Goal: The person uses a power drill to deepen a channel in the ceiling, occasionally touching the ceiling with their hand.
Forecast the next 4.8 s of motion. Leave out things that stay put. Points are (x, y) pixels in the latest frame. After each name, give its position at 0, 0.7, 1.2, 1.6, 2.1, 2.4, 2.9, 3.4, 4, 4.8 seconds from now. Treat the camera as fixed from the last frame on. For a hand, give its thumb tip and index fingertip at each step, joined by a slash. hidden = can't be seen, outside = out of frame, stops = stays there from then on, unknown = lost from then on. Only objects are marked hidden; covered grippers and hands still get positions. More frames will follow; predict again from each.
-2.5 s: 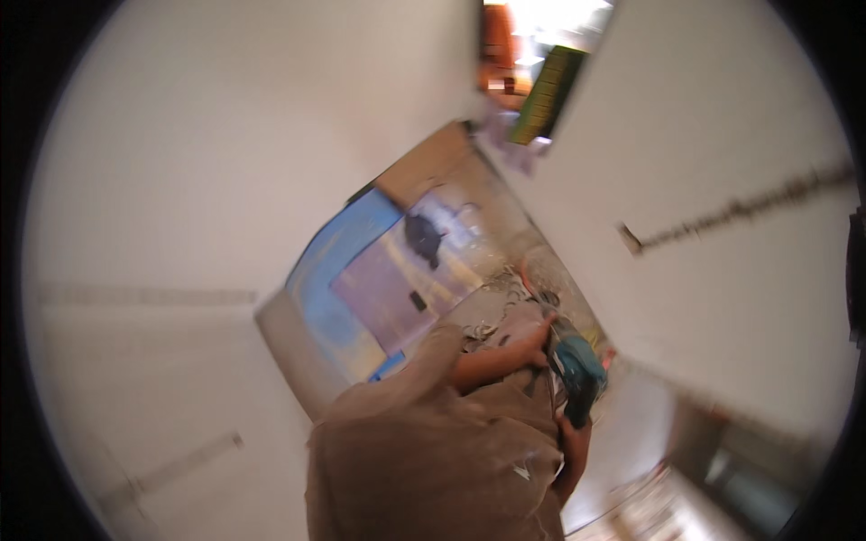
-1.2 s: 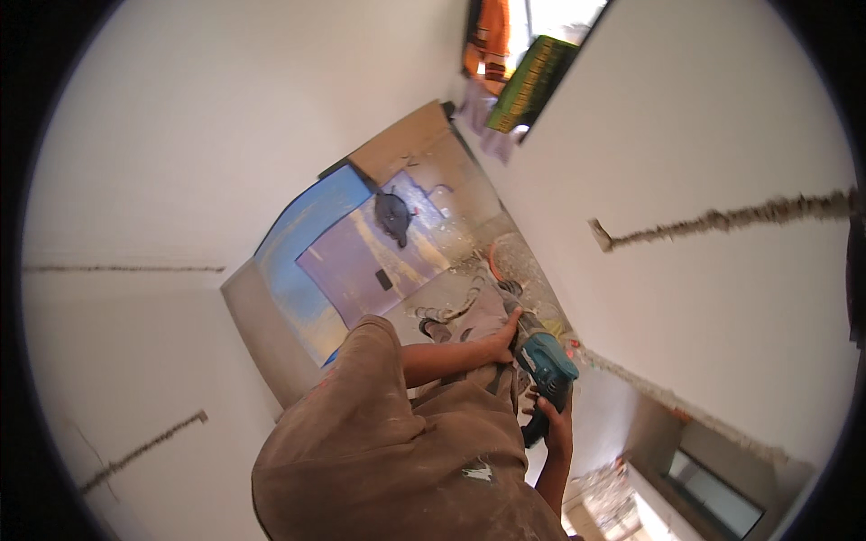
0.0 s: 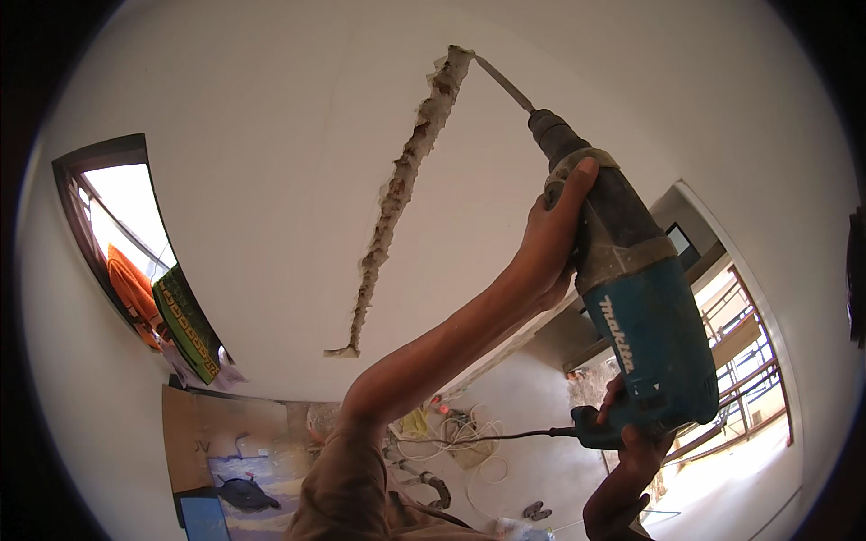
teal Makita hammer drill: (633, 277) (617, 228) (603, 200) (652, 251) (651, 201) (636, 183) (622, 257) (624, 227) (614, 269) (633, 221)
left hand: (582, 159)/(607, 183) (550, 111)/(588, 137) (531, 100)/(572, 129) (579, 117)/(611, 149) (554, 77)/(604, 109) (541, 72)/(589, 102) (563, 138)/(587, 167) (561, 123)/(584, 152) (561, 150)/(577, 181) (571, 105)/(598, 144)
right hand: (624, 424)/(642, 368) (607, 381)/(633, 344) (613, 341)/(626, 311) (641, 405)/(671, 352) (668, 376)/(688, 318) (660, 350)/(673, 294) (610, 402)/(627, 358) (619, 377)/(631, 352) (592, 409)/(614, 364) (635, 372)/(646, 339)

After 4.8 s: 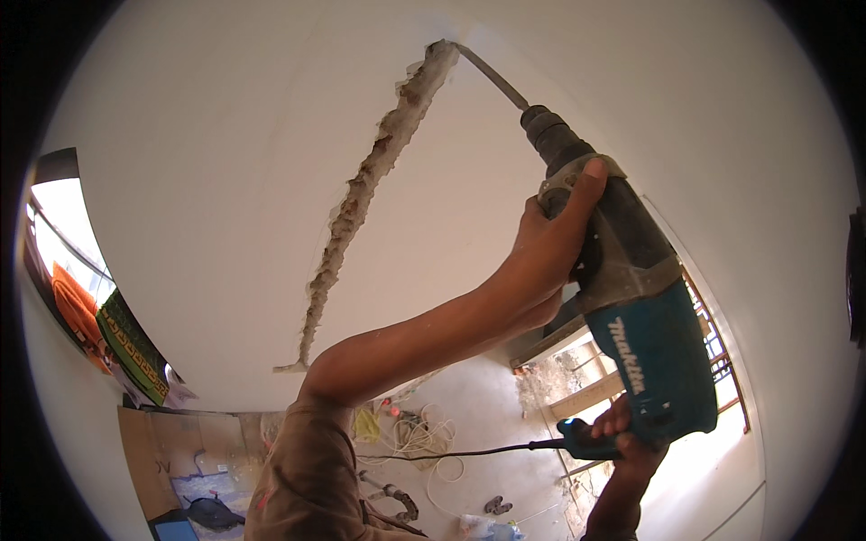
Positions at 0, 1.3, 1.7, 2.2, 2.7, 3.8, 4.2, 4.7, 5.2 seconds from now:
teal Makita hammer drill: (633, 295) (669, 305) (656, 273) (643, 288) (664, 286) (651, 272) (525, 327) (442, 354) (437, 350)
left hand: (593, 162)/(599, 195) (622, 162)/(636, 202) (600, 140)/(617, 185) (590, 155)/(603, 191) (598, 119)/(628, 167) (569, 124)/(613, 156) (503, 190)/(523, 211) (459, 207)/(474, 241) (448, 197)/(463, 240)
right hand: (617, 434)/(627, 400) (649, 451)/(666, 390) (644, 423)/(655, 369) (629, 442)/(654, 379) (648, 455)/(671, 390) (630, 430)/(647, 406) (489, 454)/(502, 426) (406, 480)/(431, 432) (403, 489)/(440, 419)

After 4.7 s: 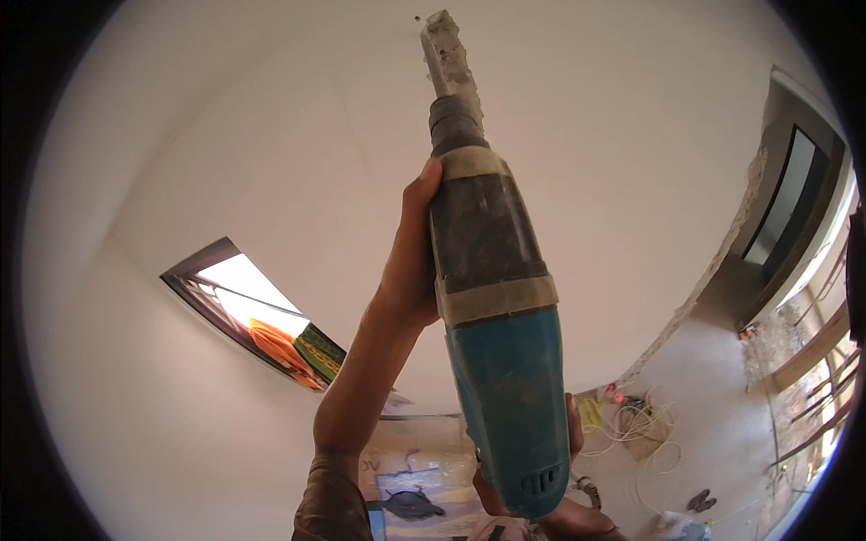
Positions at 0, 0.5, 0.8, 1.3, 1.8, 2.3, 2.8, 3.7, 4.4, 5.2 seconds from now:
teal Makita hammer drill: (499, 314) (490, 308) (485, 301) (415, 286) (561, 256) (773, 219) (732, 65) (692, 36) (654, 2) outside
left hand: (426, 155)/(498, 177) (427, 152)/(496, 182) (420, 145)/(487, 174) (358, 118)/(461, 149) (461, 99)/(528, 132) (634, 10)/(703, 62) outside outside outside outside
right hand: (492, 462)/(531, 412) (472, 469)/(538, 396) (465, 489)/(552, 389) (413, 495)/(453, 383) (560, 476)/(637, 335) (742, 447)/(776, 379) (821, 422)/(837, 287) (839, 381)/(845, 206) unknown

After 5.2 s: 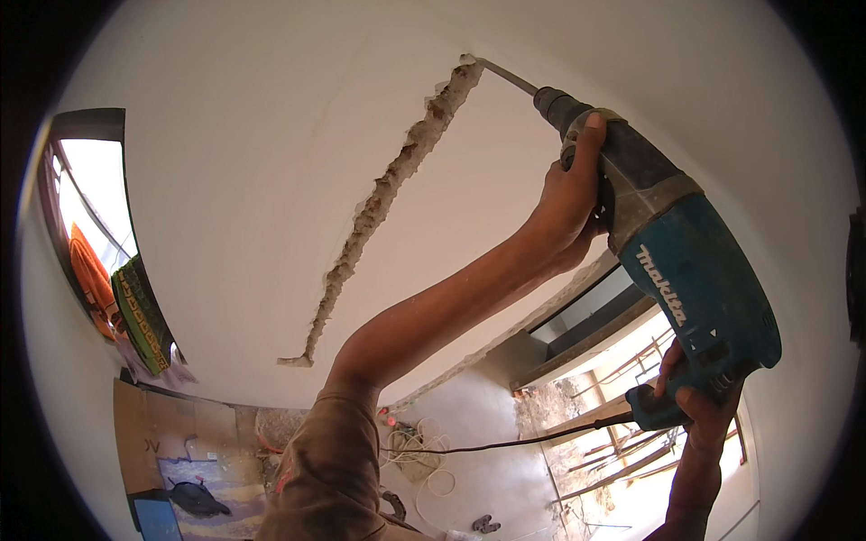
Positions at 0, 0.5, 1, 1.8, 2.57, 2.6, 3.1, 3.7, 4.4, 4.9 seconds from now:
teal Makita hammer drill: (660, 230) (650, 216) (646, 259) (644, 260) (646, 251) (646, 251) (647, 240) (628, 262) (650, 273) (661, 249)
left hand: (595, 116)/(622, 148) (583, 111)/(612, 144) (597, 155)/(604, 182) (600, 150)/(598, 188) (608, 150)/(606, 183) (609, 150)/(606, 183) (613, 143)/(599, 180) (554, 160)/(605, 180) (584, 157)/(620, 184) (592, 140)/(618, 170)
right hand: (681, 389)/(699, 323) (673, 366)/(688, 317) (654, 398)/(672, 340) (642, 404)/(658, 361) (657, 379)/(659, 338) (657, 379)/(659, 337) (659, 367)/(668, 325) (640, 404)/(651, 373) (643, 421)/(673, 369) (668, 389)/(670, 380)

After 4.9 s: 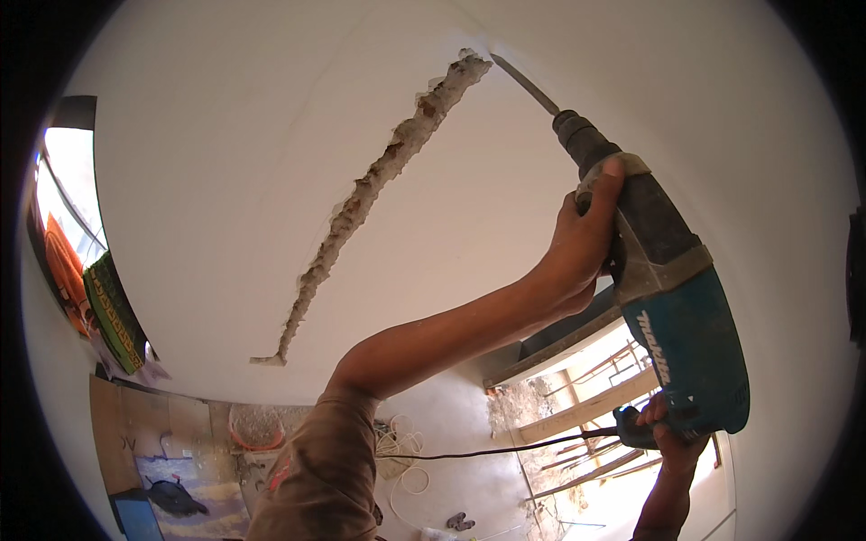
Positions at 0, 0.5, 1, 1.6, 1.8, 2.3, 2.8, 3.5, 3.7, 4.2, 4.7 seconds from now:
teal Makita hammer drill: (666, 284) (628, 268) (669, 288) (665, 266) (657, 269) (658, 300) (636, 275) (643, 258) (639, 260) (578, 357) (386, 523)
left hand: (608, 162)/(625, 191) (569, 153)/(589, 185) (612, 153)/(636, 193) (598, 126)/(628, 168) (592, 134)/(621, 173) (598, 166)/(625, 199) (578, 143)/(608, 183) (582, 128)/(610, 162) (577, 134)/(603, 168) (538, 242)/(560, 249) (331, 485)/(352, 484)
right hand: (658, 422)/(661, 412) (622, 409)/(639, 366) (651, 446)/(682, 383) (647, 429)/(673, 388) (638, 425)/(662, 388) (654, 438)/(667, 391) (615, 429)/(638, 393) (635, 419)/(649, 382) (627, 412)/(645, 376) (551, 462)/(561, 432) outside/(422, 523)

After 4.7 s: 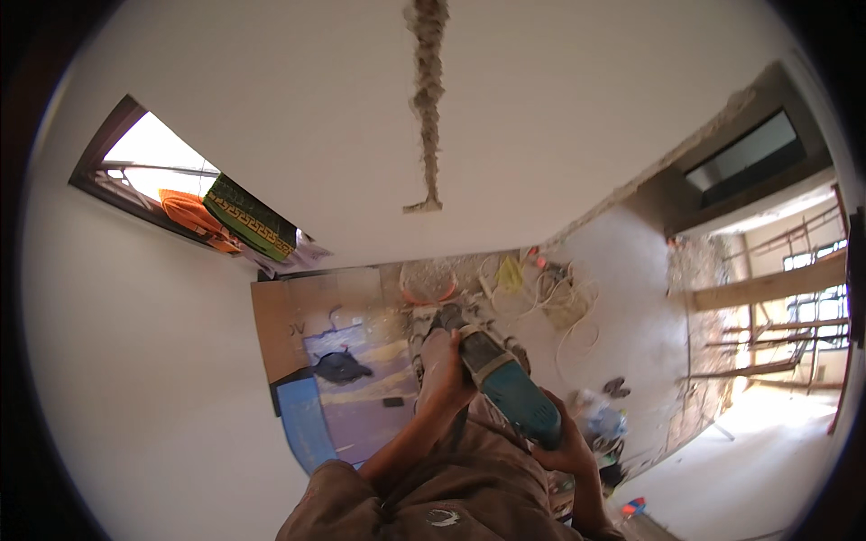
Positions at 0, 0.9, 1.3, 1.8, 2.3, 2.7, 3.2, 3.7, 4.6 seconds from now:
teal Makita hammer drill: (503, 385) (446, 383) (439, 363) (450, 336) (455, 330) (449, 324) (451, 324) (437, 326) (445, 334)
left hand: (452, 331)/(482, 332) (405, 350)/(437, 356) (403, 325)/(427, 335) (431, 296)/(444, 310) (438, 314)/(441, 303) (432, 326)/(435, 292) (421, 335)/(434, 292) (419, 339)/(430, 294) (420, 352)/(433, 301)
right hand: (534, 447)/(543, 392) (480, 433)/(483, 380) (465, 414)/(475, 361) (461, 382)/(486, 339) (471, 378)/(484, 341) (457, 363)/(485, 331) (467, 368)/(486, 332) (440, 362)/(469, 330) (455, 371)/(447, 374)

